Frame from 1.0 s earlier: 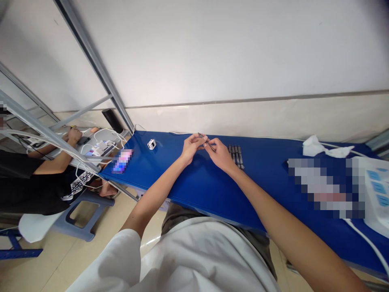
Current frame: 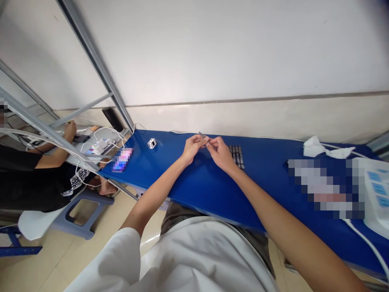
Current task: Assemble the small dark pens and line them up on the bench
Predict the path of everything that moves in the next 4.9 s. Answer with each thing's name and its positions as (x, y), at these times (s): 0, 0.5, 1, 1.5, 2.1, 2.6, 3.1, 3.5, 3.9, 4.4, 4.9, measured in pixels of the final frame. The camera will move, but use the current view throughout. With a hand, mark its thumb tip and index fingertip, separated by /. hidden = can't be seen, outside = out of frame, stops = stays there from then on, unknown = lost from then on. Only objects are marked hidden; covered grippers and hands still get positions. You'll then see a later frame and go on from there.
dark grey click pen: (205, 138) (205, 138) (205, 137) (205, 138) (205, 137) (205, 137) (206, 137) (210, 137) (221, 136) (223, 138) (231, 147)
left hand: (211, 137)/(207, 140) (210, 137)/(207, 142) (210, 136)/(208, 142) (208, 136)/(209, 141) (207, 135)/(208, 140) (207, 135)/(208, 140) (208, 135)/(210, 140) (204, 132)/(204, 138) (214, 141)/(213, 141) (218, 145)/(218, 145) (195, 127)/(201, 134)
right hand: (206, 142)/(210, 145) (209, 139)/(210, 147) (208, 140)/(208, 147) (206, 140)/(209, 145) (206, 140)/(208, 146) (207, 140)/(209, 146) (211, 137)/(208, 146) (212, 136)/(215, 139) (227, 127)/(221, 133) (224, 129)/(222, 135) (244, 124)/(236, 139)

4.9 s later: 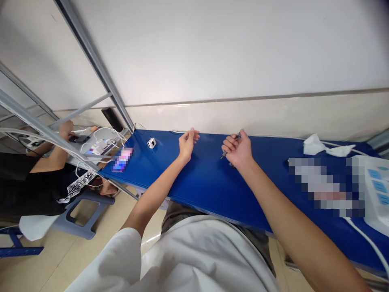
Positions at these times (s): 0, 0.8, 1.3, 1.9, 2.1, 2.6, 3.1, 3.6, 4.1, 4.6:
dark grey click pen: (230, 146) (231, 147) (224, 134) (202, 144) (199, 145) (198, 144) (197, 143) hidden hidden hidden
dark grey click pen: (231, 153) (231, 153) (231, 153) (231, 153) (231, 153) (223, 151) (216, 149) (212, 144) (215, 146) (212, 150)
left hand: (194, 126)/(200, 133) (191, 127)/(197, 134) (200, 143)/(204, 141) (200, 141)/(203, 141) (201, 143)/(203, 142) (196, 145)/(200, 140) (196, 145)/(200, 137) (195, 145)/(200, 139) (197, 143)/(199, 138) (210, 136)/(215, 135)
right hand: (243, 123)/(235, 138) (243, 129)/(242, 140) (239, 126)/(231, 136) (201, 149)/(200, 147) (204, 149)/(202, 147) (222, 146)/(229, 141) (214, 148)/(217, 148) (211, 134)/(215, 136) (213, 135)/(213, 137) (208, 136)/(208, 143)

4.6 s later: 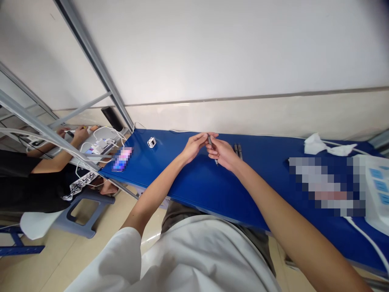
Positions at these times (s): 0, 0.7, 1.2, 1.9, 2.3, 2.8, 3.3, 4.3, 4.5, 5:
dark grey click pen: (213, 149) (210, 150) (205, 141) (205, 141) (205, 141) (206, 140) stops
left hand: (210, 135)/(216, 134) (209, 135)/(211, 136) (199, 129)/(199, 130) (198, 131)/(195, 128) (198, 132)/(197, 129) (201, 131)/(201, 134) (202, 131)/(203, 132) (203, 131)/(200, 136) (205, 132)/(205, 134) (205, 132)/(203, 135)

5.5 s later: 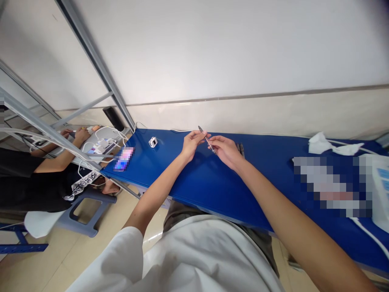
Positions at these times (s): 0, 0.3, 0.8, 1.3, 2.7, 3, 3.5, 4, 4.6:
dark grey click pen: (206, 139) (205, 141) (205, 141) (206, 139) (207, 138) (206, 136) (202, 135) (198, 133) (193, 132)
left hand: (207, 131)/(204, 135) (208, 131)/(208, 133) (209, 131)/(207, 134) (209, 133)/(207, 136) (209, 133)/(208, 135) (209, 133)/(207, 135) (203, 129)/(202, 131) (198, 125)/(198, 126) (189, 122)/(190, 122)
right hand: (208, 141)/(212, 141) (204, 144)/(206, 142) (203, 146)/(205, 143) (204, 145)/(208, 146) (205, 140)/(210, 145) (207, 137)/(207, 145) (205, 140)/(205, 143) (205, 141)/(203, 142) (205, 141)/(204, 145)

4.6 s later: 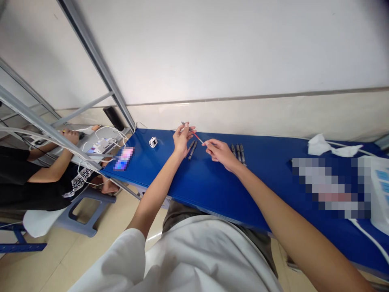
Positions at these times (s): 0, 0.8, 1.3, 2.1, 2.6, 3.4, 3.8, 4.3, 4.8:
dark grey click pen: (193, 132) (194, 133) (198, 134) (207, 137) stops
left hand: (189, 122)/(190, 123) (191, 123)/(192, 124) (200, 126)/(200, 129) (209, 133)/(211, 136) (210, 135)/(214, 136) (207, 132)/(209, 134) (206, 132)/(209, 133) (206, 132)/(208, 131) (207, 131)/(204, 135)

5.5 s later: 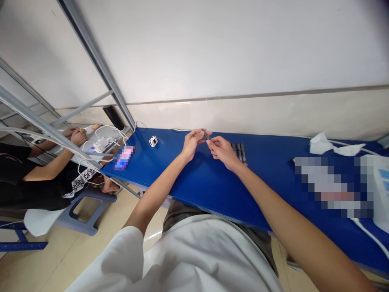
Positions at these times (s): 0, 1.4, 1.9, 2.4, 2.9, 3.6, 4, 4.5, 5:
dark grey click pen: (208, 138) (207, 139) (207, 139) (208, 139) (211, 139) (225, 146) (231, 145) (231, 147) (237, 143)
left hand: (206, 131)/(207, 131) (206, 131)/(207, 133) (206, 130)/(208, 132) (206, 129)/(208, 131) (202, 127)/(203, 129) (200, 126)/(203, 131) (201, 126)/(203, 132) (202, 127)/(204, 133) (226, 154)/(222, 151)
right hand: (205, 140)/(211, 144) (206, 140)/(208, 144) (206, 140)/(208, 144) (207, 139)/(209, 144) (213, 135)/(212, 140) (241, 121)/(231, 136) (241, 123)/(239, 139) (241, 128)/(241, 140) (249, 124)/(243, 139)

